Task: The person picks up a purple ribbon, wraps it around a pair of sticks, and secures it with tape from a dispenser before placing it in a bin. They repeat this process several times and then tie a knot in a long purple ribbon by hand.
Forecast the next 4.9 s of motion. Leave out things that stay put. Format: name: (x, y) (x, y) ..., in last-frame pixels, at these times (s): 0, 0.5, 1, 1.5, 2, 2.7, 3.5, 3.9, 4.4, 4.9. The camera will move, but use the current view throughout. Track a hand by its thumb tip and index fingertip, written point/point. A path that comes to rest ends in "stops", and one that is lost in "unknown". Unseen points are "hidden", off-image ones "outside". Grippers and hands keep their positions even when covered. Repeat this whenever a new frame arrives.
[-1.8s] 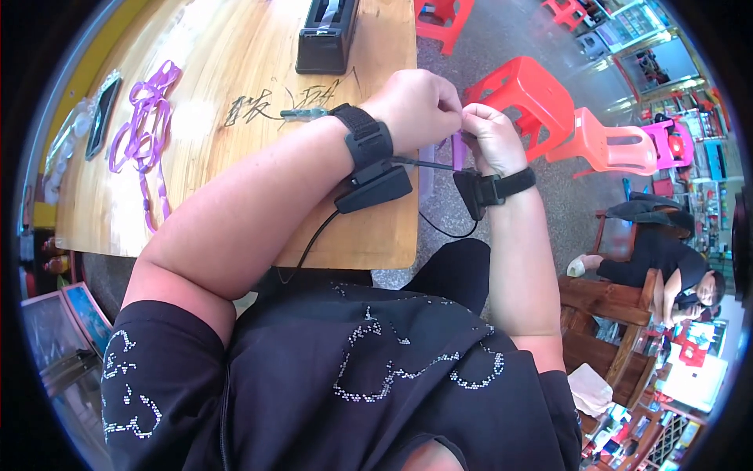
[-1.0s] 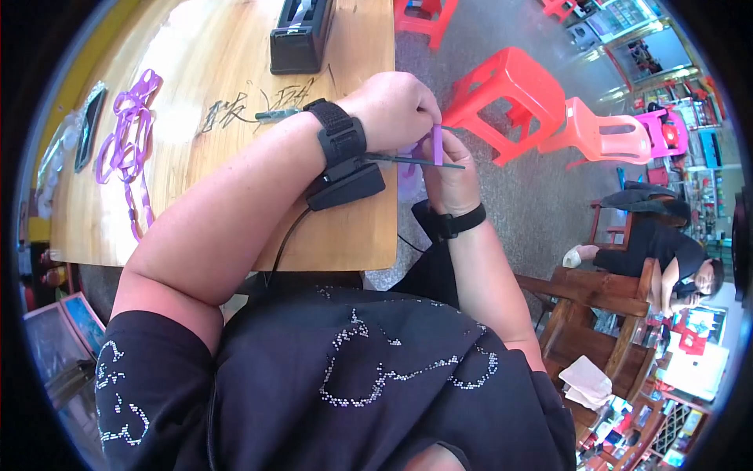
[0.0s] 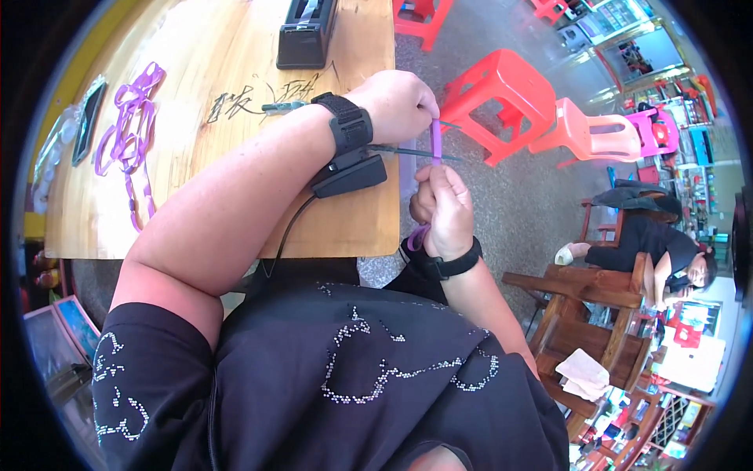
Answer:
purple ribbon: (437, 141) (437, 146) (487, 134) (445, 109) (437, 138) stops
left hand: (419, 114)/(430, 114) (423, 117)/(436, 115) (453, 144)/(452, 142) (453, 88)/(455, 93) (429, 116)/(436, 112) (420, 114)/(429, 117) (422, 115)/(430, 116) unknown
right hand: (439, 169)/(422, 180) (441, 168)/(426, 181) (537, 162)/(504, 156) (443, 115)/(439, 110) (431, 104)/(424, 106) (433, 136)/(424, 126) (419, 138)/(413, 133) (427, 138)/(417, 133) (422, 141)/(413, 138) (429, 149)/(419, 146)

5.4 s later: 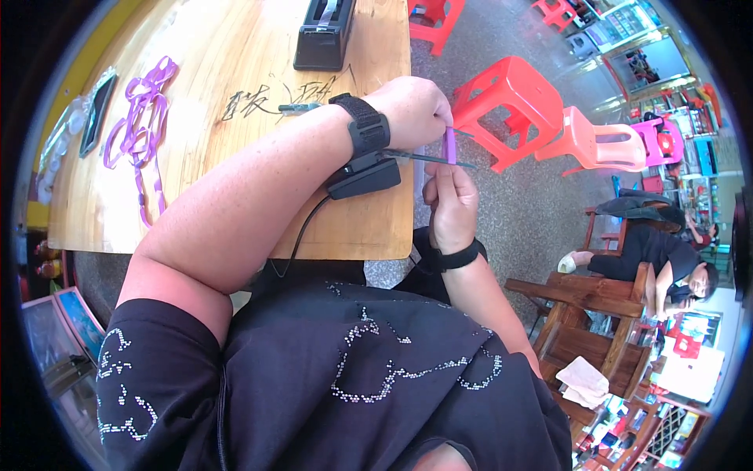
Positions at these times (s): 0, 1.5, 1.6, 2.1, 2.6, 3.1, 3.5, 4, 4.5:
purple ribbon: (451, 146) (449, 166) (460, 166) (459, 163) (458, 159) (452, 151) stops
piece of clear tape: hidden hidden hidden (316, 29) (352, 37) (450, 135) hidden hidden hidden
left hand: (433, 122)/(443, 124) (452, 209)/(455, 175) (458, 209)/(453, 177) (463, 211)/(474, 189) (461, 212)/(463, 177) (457, 209)/(460, 175) (451, 209)/(456, 174) (456, 209)/(462, 175) (458, 209)/(467, 179)
right hand: (443, 167)/(429, 172) (409, 31)/(394, 37) (362, 20)/(364, 28) (328, 21)/(331, 27) (362, 53)/(361, 58) (451, 143)/(442, 124) (447, 146)/(457, 125) (492, 128)/(481, 148) (458, 134)/(440, 149)

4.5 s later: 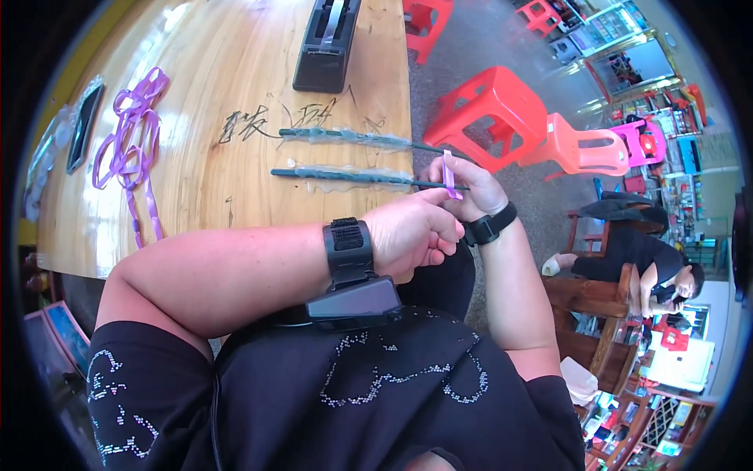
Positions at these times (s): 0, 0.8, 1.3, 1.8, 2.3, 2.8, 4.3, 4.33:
purple ribbon: (448, 174) (447, 174) (448, 174) (447, 174) (475, 188) hidden hidden hidden
purple ribbon: hidden hidden hidden hidden hidden hidden (169, 212) (154, 255)
left hand: (455, 233)/(461, 200) (452, 234)/(455, 197) (453, 231)/(459, 200) (457, 229)/(462, 206) (451, 273)/(475, 263) (451, 277)/(470, 274) unknown
right hand: (452, 156)/(435, 170) (458, 172)/(451, 173) (447, 171)/(432, 170) (454, 162)/(441, 168) (473, 176)/(467, 182) (444, 180)/(436, 174) (478, 246)/(469, 241) (484, 248)/(475, 241)

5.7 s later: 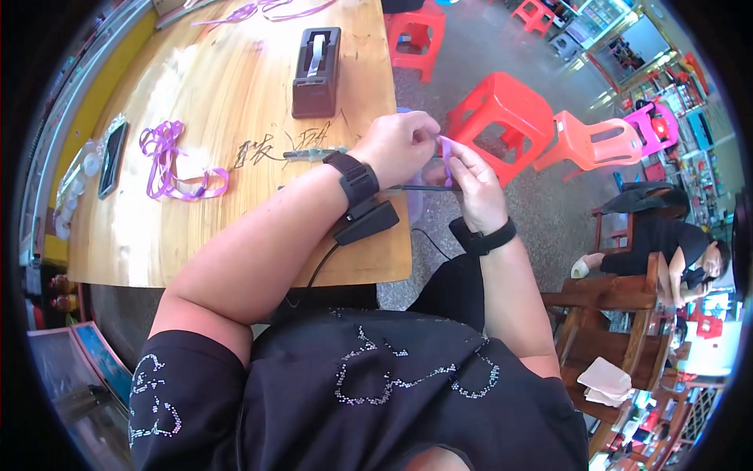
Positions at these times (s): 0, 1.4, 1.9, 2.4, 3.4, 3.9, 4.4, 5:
purple ribbon: (446, 160) (433, 169) (438, 183) (439, 180) (439, 212) (449, 132) (448, 161) (449, 144)
left hand: (428, 142)/(431, 137) (417, 156)/(429, 155) (419, 156)/(428, 154) (423, 157)/(431, 159) (434, 191)/(446, 180) (449, 167)/(445, 165) (454, 166)/(443, 166) (455, 160)/(446, 160)
right hand: (450, 160)/(441, 143) (430, 183)/(426, 182) (448, 198)/(441, 196) (447, 203)/(434, 209) (456, 190)/(444, 201) (589, 149)/(567, 125) (655, 147)/(666, 132) (442, 171)/(436, 165)

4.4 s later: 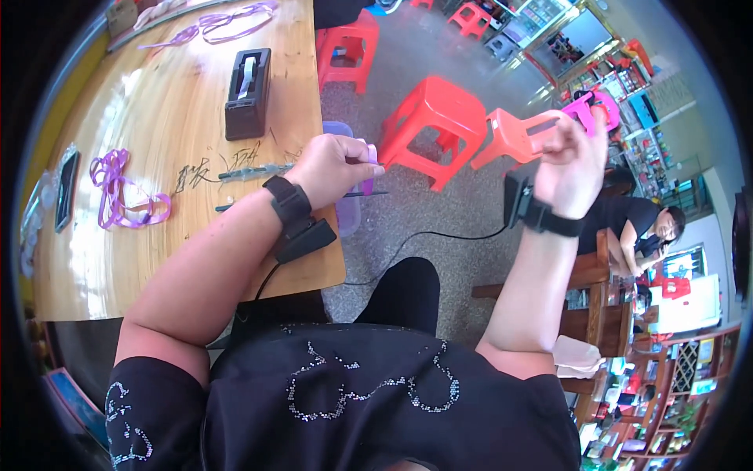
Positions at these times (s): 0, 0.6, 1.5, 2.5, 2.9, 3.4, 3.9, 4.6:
purple ribbon: (369, 168) (369, 152) (357, 171) (361, 174) (364, 179) stops
left hand: (375, 172)/(365, 174) (375, 166)/(367, 167) (347, 155)/(351, 152) (365, 183)/(370, 159) (361, 182)/(366, 168) (348, 172)/(363, 163) (350, 172)/(365, 168) (342, 166)/(355, 165)
right hand: (576, 124)/(589, 109) (364, 179)/(358, 174) (355, 154)/(358, 158) (362, 154)/(350, 155) (360, 158)/(350, 162) (367, 170)/(363, 171) (366, 171)/(355, 165) (364, 177)/(355, 180)

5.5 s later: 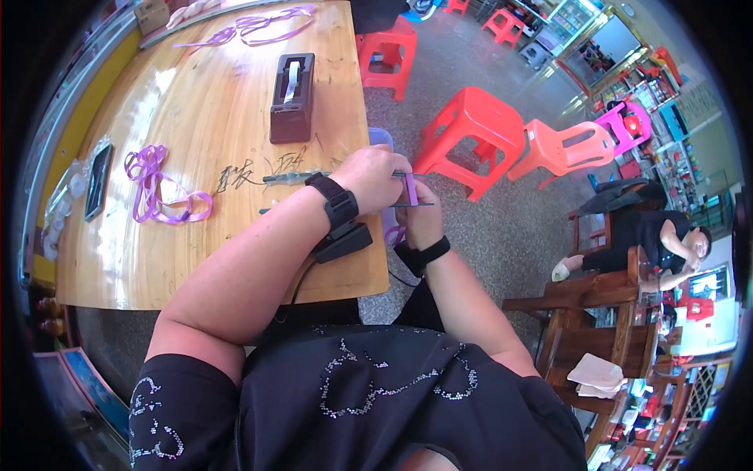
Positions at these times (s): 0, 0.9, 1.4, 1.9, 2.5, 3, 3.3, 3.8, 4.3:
purple ribbon: (411, 190) (411, 192) (436, 209) (422, 168) (420, 162) (413, 185) stops
left hand: (390, 179)/(402, 174) (387, 182)/(404, 170) (422, 204)/(426, 200) (427, 192)/(419, 188) (424, 167)/(414, 166) (402, 169)/(409, 166) (395, 169)/(407, 170) stops
right hand: (400, 187)/(392, 185) (415, 214)/(406, 219) (444, 214)/(432, 222) (422, 199)/(422, 196) (422, 184)/(422, 184) (409, 158)/(405, 160) (413, 160)/(404, 163) (414, 186)/(403, 177) (414, 182)/(403, 175)

